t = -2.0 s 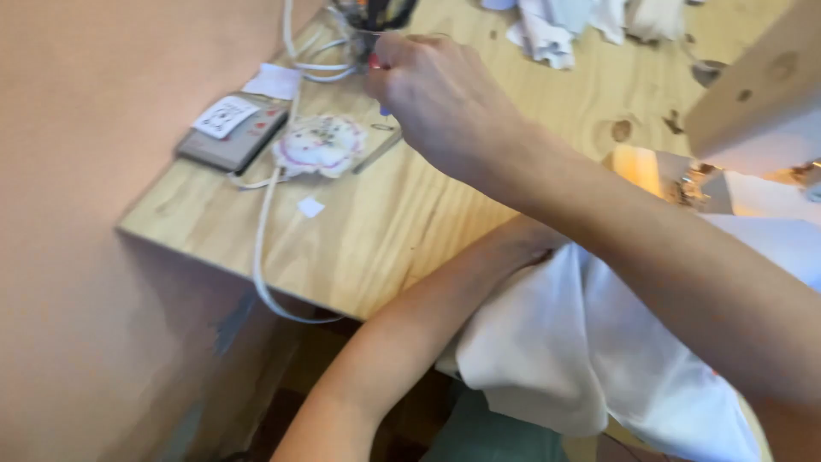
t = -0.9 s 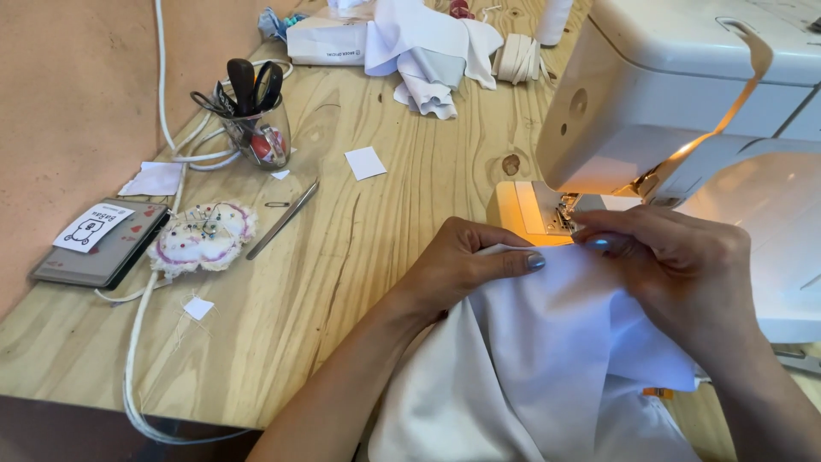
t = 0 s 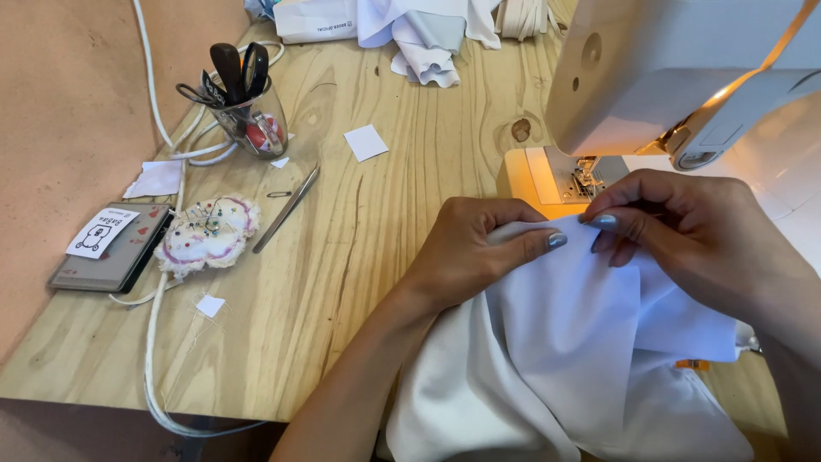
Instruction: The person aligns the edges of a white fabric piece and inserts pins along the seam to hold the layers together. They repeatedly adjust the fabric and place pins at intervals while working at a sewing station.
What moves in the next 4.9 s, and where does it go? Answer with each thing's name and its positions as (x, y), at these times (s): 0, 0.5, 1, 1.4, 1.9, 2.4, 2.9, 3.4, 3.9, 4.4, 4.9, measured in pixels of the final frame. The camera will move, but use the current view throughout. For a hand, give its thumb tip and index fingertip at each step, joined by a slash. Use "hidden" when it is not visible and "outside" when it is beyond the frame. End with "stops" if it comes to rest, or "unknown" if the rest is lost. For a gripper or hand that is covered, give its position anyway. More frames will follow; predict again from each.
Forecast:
white fabric piece: (564, 346) (566, 348) (566, 349) (570, 359) (579, 358) (580, 362) (563, 350) stops
sewing pin: (580, 218) (577, 216) (572, 216) (557, 225) (563, 227) (561, 227) (575, 216) (567, 215) (572, 211) (568, 211) (558, 204)
left hand: (557, 242)/(555, 238) (543, 226)/(540, 230) (547, 230)/(546, 228) (544, 221)/(530, 238) (551, 223)/(536, 240) (552, 229)/(542, 248) (537, 229)/(547, 221) (548, 235)/(553, 225) (549, 239)/(554, 234) (550, 239)/(555, 234) (543, 226)/(552, 221)
right hand: (608, 217)/(587, 224) (604, 221)/(590, 217) (601, 227)/(590, 216) (584, 228)/(588, 230) (582, 240)/(572, 236) (584, 231)/(572, 229) (588, 213)/(588, 212) (576, 212)/(574, 213) (581, 209)/(582, 210) (582, 202)/(576, 204) (564, 241)/(570, 202)

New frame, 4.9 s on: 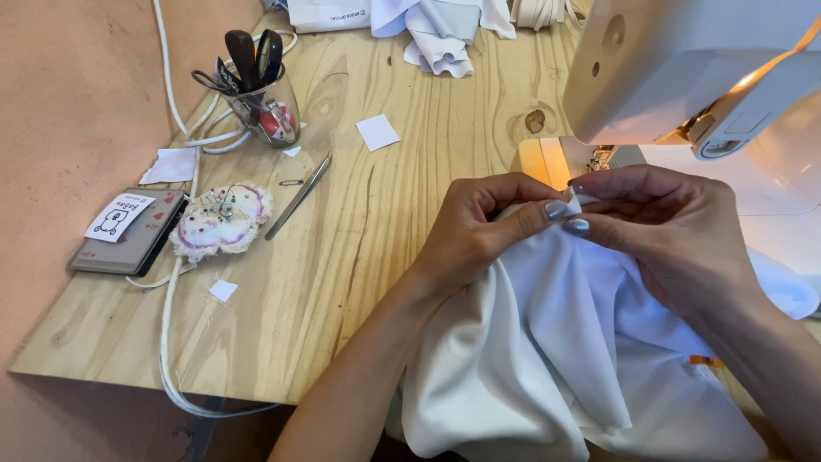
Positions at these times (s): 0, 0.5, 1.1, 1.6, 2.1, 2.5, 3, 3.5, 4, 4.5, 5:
sewing pin: (571, 191) (575, 193) (576, 194) (586, 188) (590, 192) (590, 194) (588, 194) (590, 194) (585, 197) (573, 191) (579, 193)
right hand: (576, 228)/(583, 189) (584, 222)/(589, 186) (585, 219)/(590, 186) (604, 191)/(601, 183) (603, 189)/(602, 183) (601, 190)/(598, 188) (601, 190)/(598, 185) (604, 187)/(604, 182) (601, 191)/(598, 186) (579, 225)/(589, 177) (579, 220)/(588, 186)

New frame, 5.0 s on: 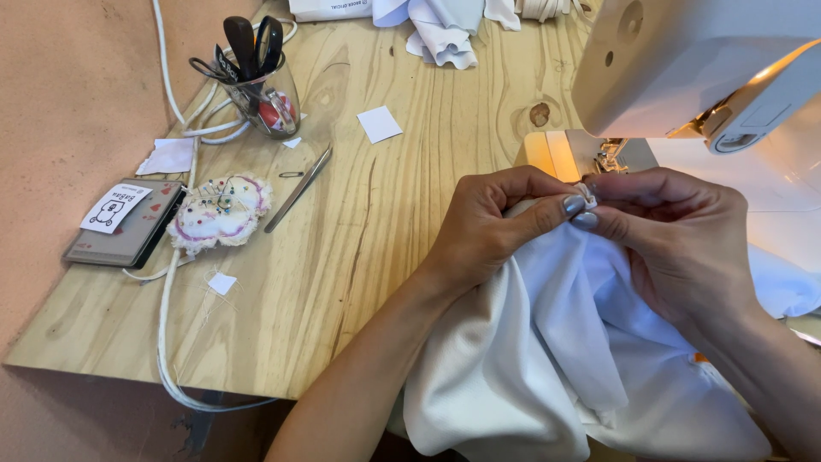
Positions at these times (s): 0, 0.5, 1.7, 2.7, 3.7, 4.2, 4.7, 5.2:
white fabric piece: (575, 336) (573, 319) (556, 367) (537, 366) (555, 365) (569, 345) (560, 357) (511, 308)
left hand: (573, 207)/(578, 202) (541, 203)/(550, 196) (450, 326)/(405, 337) (390, 334)/(393, 315) (392, 390)/(387, 395) (362, 333)/(388, 319) (361, 323)/(363, 333) (324, 123)/(379, 113)
right hand: (587, 216)/(597, 181) (632, 186)/(638, 171) (623, 232)/(602, 231) (434, 312)/(422, 282) (474, 254)/(423, 236) (503, 252)/(482, 261) (487, 266)/(476, 249) (586, 174)/(555, 169)

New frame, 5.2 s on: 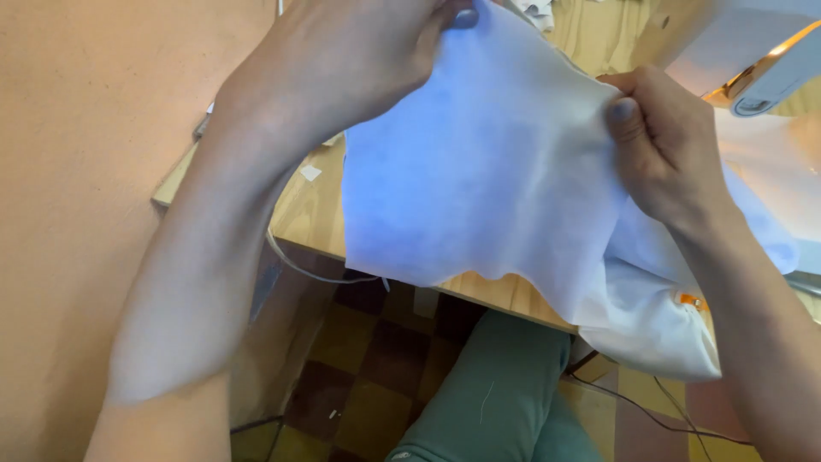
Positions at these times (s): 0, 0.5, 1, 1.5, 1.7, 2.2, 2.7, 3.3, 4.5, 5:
white fabric piece: (539, 193) (555, 218) (548, 219) (550, 228) (553, 225) (565, 227) (573, 230) (586, 232) (492, 230) (544, 190)
left hand: (453, 19)/(485, 21) (442, 105)/(452, 103) (443, 117)/(458, 109) (436, 149)/(442, 141) (450, 132)/(486, 123) (459, 117)/(477, 136) (538, 130)/(538, 139) (534, 144)/(537, 147) (487, 161)/(491, 141) (465, 151)/(465, 137)
right hand: (618, 104)/(597, 108) (576, 135)/(579, 140) (581, 145)/(585, 151) (586, 141)/(586, 151) (584, 140)/(587, 146) (582, 128)/(587, 145) (577, 125)/(584, 150) (560, 143)/(561, 152) (357, 89)/(349, 90) (358, 99)/(348, 107)

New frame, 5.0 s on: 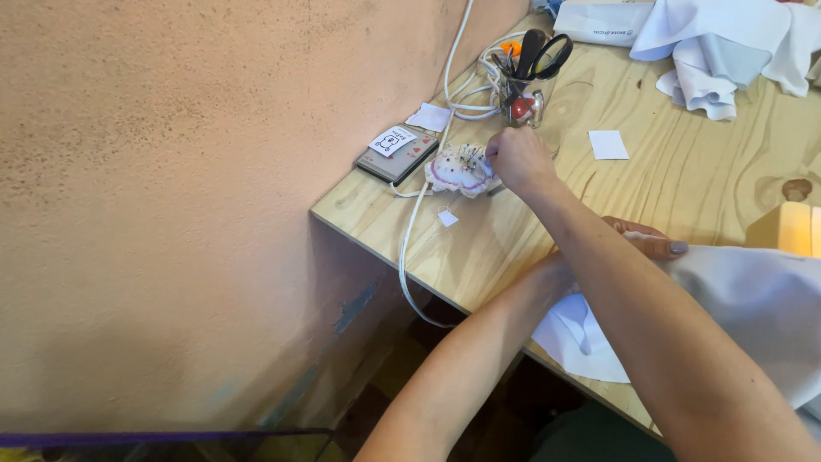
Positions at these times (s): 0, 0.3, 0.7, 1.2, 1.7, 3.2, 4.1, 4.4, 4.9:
white fabric piece: (725, 308) (733, 302) (743, 376) (796, 408) (781, 386) (773, 396) (762, 398) stops
sewing pin: hidden hidden hidden (728, 262) (736, 264) (722, 267) (708, 273) stops
left hand: (624, 239)/(626, 222) (603, 224)/(602, 212) (680, 256)/(679, 250) (694, 266)/(694, 270) (700, 272)/(704, 264) (694, 263)/(683, 268) (687, 281)/(690, 270) (689, 284)/(691, 272) (679, 276)/(690, 263)
right hand: (499, 156)/(487, 161) (501, 151)/(494, 161) (600, 146)/(600, 144) (741, 271)/(738, 281) (755, 266)/(744, 269) (730, 276)/(737, 278) (699, 304)/(713, 299) (706, 299)/(717, 292) (729, 285)/(731, 278)

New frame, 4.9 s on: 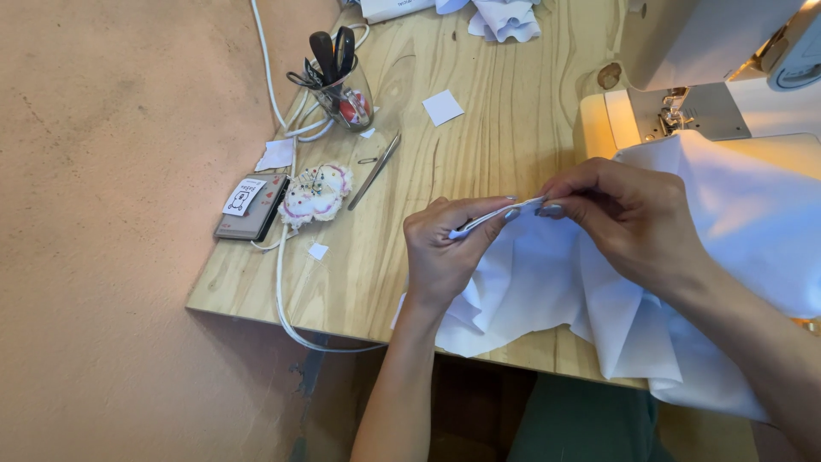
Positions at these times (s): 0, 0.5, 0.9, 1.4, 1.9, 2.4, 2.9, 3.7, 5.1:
sewing pin: (539, 201) (536, 210) (526, 209) (520, 211) (522, 220) (523, 227) (526, 252) (524, 234) (534, 237)
left hand: (509, 214)/(507, 199) (509, 218)/(508, 205) (508, 221)/(507, 205) (508, 221)/(509, 207) (510, 227)/(509, 217) (510, 224)/(510, 222) (521, 244)/(514, 247) (511, 233)/(503, 238) (512, 233)/(508, 238)
right hand: (555, 201)/(553, 194) (549, 223)/(545, 215) (536, 248)/(536, 204) (534, 249)/(531, 210) (543, 240)/(530, 220) (546, 244)/(532, 225) (552, 250)/(536, 248) (554, 245)/(536, 229) (553, 257)/(546, 239)

